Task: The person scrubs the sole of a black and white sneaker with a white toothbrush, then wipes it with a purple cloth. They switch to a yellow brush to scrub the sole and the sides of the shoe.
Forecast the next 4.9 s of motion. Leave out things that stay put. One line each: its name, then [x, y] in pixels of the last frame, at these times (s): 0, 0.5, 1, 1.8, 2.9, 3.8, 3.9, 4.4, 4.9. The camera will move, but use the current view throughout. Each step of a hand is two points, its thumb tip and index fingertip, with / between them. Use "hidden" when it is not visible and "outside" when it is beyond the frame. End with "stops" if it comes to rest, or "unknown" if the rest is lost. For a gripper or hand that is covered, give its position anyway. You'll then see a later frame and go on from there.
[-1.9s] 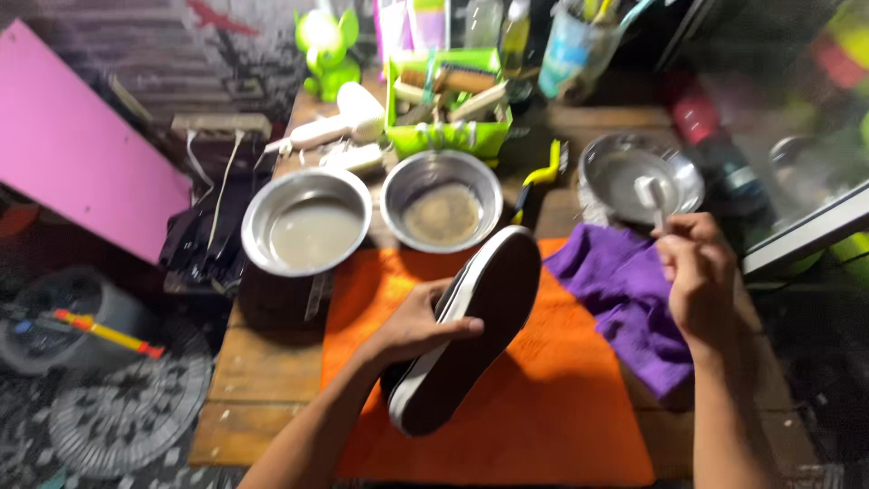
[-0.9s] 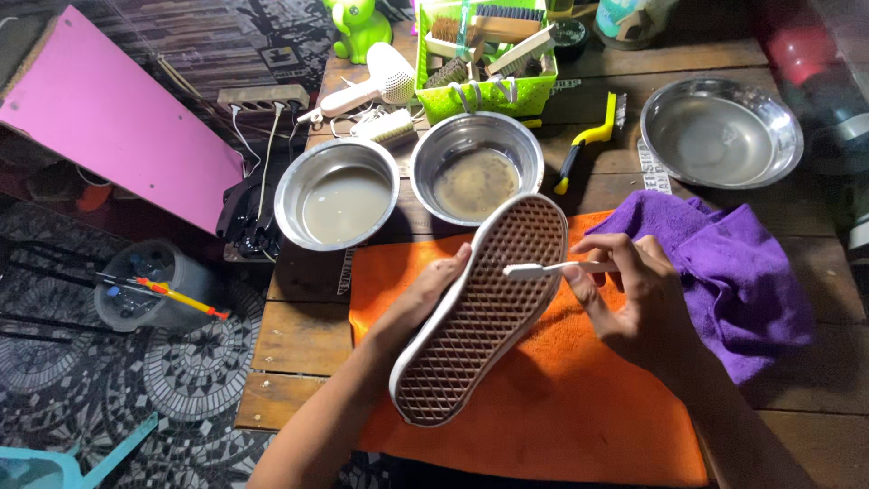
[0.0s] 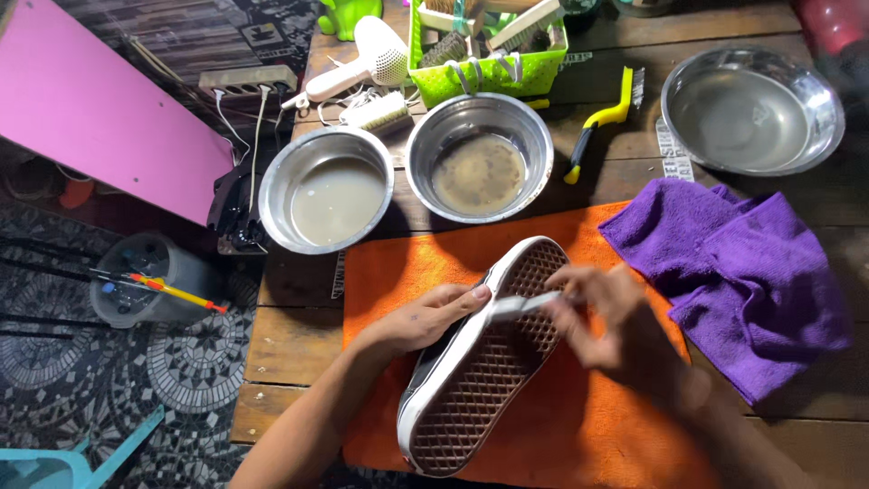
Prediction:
white toothbrush: [543, 300] [563, 282] [580, 272] [573, 291] [573, 325] [553, 323] [564, 312] [588, 318] [589, 313]
left hand: [488, 288]/[484, 325] [491, 293]/[511, 280] [493, 294]/[514, 281] [493, 301]/[515, 285] [493, 301]/[512, 285] [488, 294]/[506, 277] stops
right hand: [551, 305]/[548, 284] [572, 289]/[580, 273] [595, 279]/[602, 261] [574, 296]/[582, 287] [578, 327]/[581, 317] [565, 329]/[569, 326] [572, 314]/[579, 314] [595, 317]/[604, 320] [595, 316]/[605, 324]

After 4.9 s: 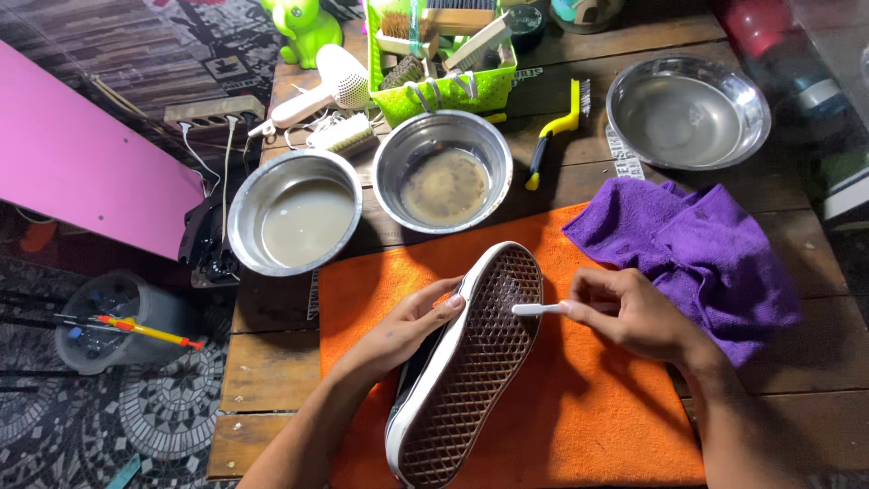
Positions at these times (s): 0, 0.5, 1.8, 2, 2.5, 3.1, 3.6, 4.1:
black and white sneaker: [463, 364] [465, 362] [465, 362] [469, 366] [471, 362] [455, 356] [442, 350] [450, 347]
white toothbrush: [559, 308] [552, 265] [567, 268] [572, 269] [573, 280] [574, 273] [544, 257] [530, 306]
left hand: [464, 299]/[480, 280] [464, 295]/[484, 291] [479, 335]/[482, 275] [493, 335]/[491, 266] [492, 322]/[493, 262] [460, 329]/[466, 290] [447, 314]/[453, 278] [443, 287]/[468, 292]
right hand: [565, 311]/[575, 317] [561, 267]/[565, 279] [574, 272]/[580, 285] [585, 272]/[586, 287] [584, 284]/[596, 291] [581, 278]/[585, 274] [550, 256]/[547, 255] [539, 310]/[535, 307]

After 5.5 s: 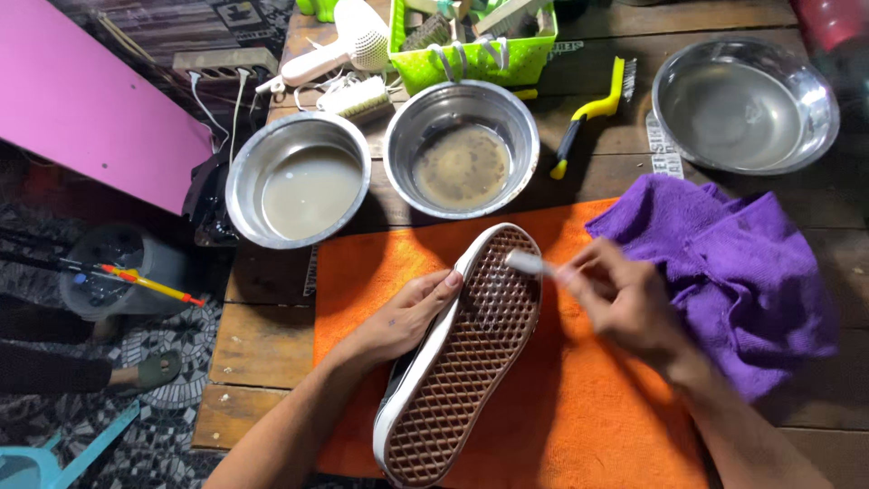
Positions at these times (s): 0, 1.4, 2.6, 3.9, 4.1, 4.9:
white toothbrush: [557, 273] [519, 309] [513, 364] [511, 352] [514, 355] [535, 303]
right hand: [567, 276]/[568, 270] [523, 315]/[529, 315] [524, 366]/[528, 368] [522, 354]/[523, 351] [522, 359]/[525, 354] [542, 301]/[547, 297]

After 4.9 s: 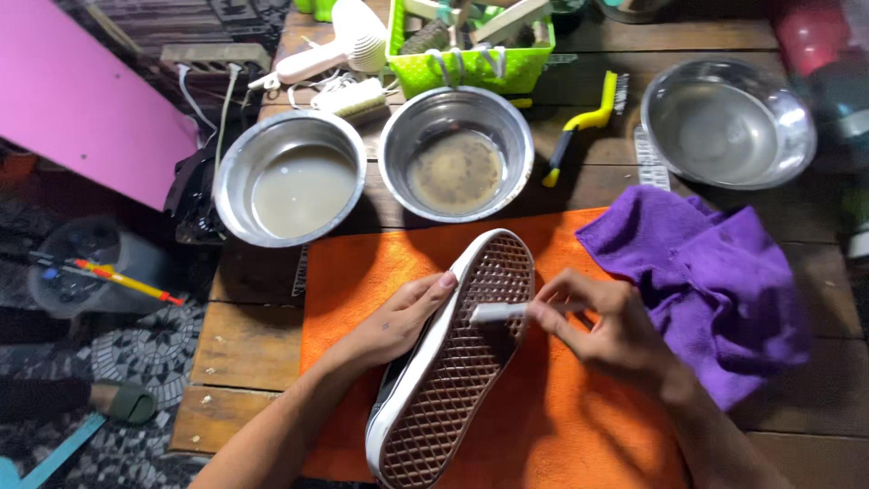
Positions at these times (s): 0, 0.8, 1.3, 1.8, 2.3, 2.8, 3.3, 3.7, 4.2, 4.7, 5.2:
white toothbrush: [527, 310] [520, 334] [519, 345] [540, 318] [512, 321] [545, 280] [516, 312] [524, 285] [518, 288] [538, 284] [555, 270]
left hand: [454, 274]/[465, 310] [453, 274]/[466, 313] [451, 279]/[466, 309] [451, 278]/[466, 309] [449, 276]/[462, 314] [451, 279]/[465, 311] [448, 275]/[460, 314] [430, 293]/[442, 319] [439, 281]/[450, 313] [443, 278]/[456, 316] [448, 270]/[462, 315]
right hand: [534, 308]/[538, 304] [530, 339]/[531, 329] [525, 347]/[537, 338] [547, 319]/[558, 309] [525, 328]/[527, 326] [555, 283]/[559, 286] [529, 314]/[537, 317] [535, 289]/[544, 293] [525, 288]/[533, 298] [549, 291]/[558, 288] [565, 272]/[569, 280]

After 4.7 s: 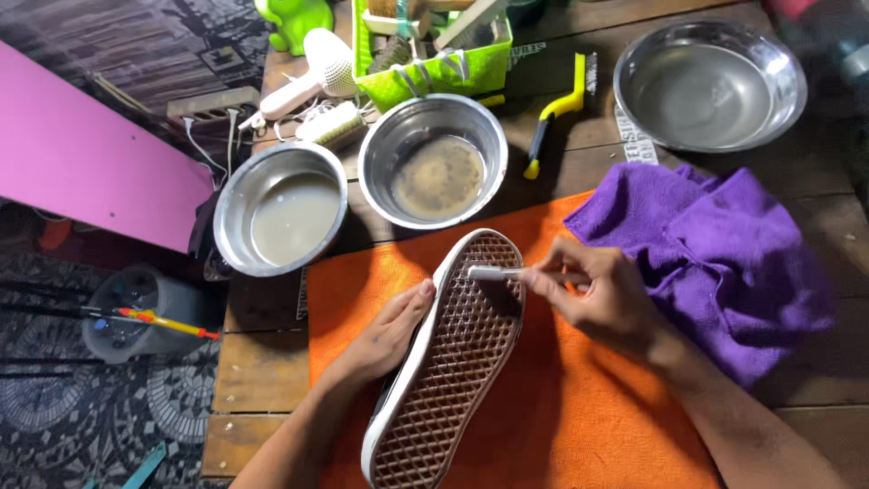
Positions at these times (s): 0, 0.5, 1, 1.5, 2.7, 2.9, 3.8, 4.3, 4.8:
white toothbrush: [523, 274] [537, 257] [545, 277] [536, 328] [469, 419] [458, 397] [435, 454] [433, 458] [466, 408]
right hand: [535, 280]/[543, 276] [548, 258]/[553, 265] [555, 280]/[562, 284] [540, 332]/[549, 329] [477, 419]/[486, 415] [472, 400]/[476, 392] [438, 453]/[464, 443] [438, 454]/[454, 444] [478, 407]/[486, 409]

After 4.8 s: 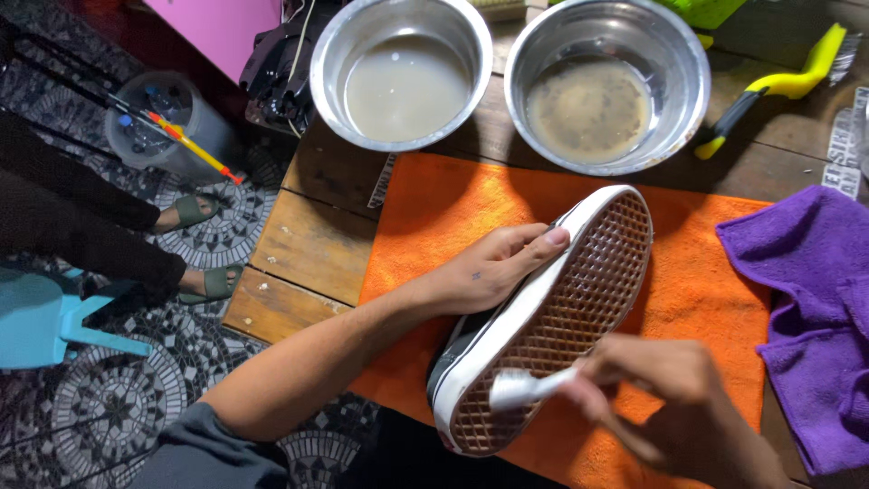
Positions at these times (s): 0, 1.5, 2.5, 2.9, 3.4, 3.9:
white toothbrush: [555, 382] [549, 378] [636, 369] [589, 399] [620, 355] [625, 297]
left hand: [561, 236]/[555, 271] [566, 235]/[566, 272] [564, 236]/[563, 271] [566, 238]/[556, 271] [558, 230]/[570, 269] [563, 227]/[580, 265]
right hand: [573, 387]/[578, 393] [565, 381]/[580, 383] [649, 370]/[671, 372] [597, 398]/[624, 400] [626, 358]/[641, 348] [638, 301]/[644, 302]

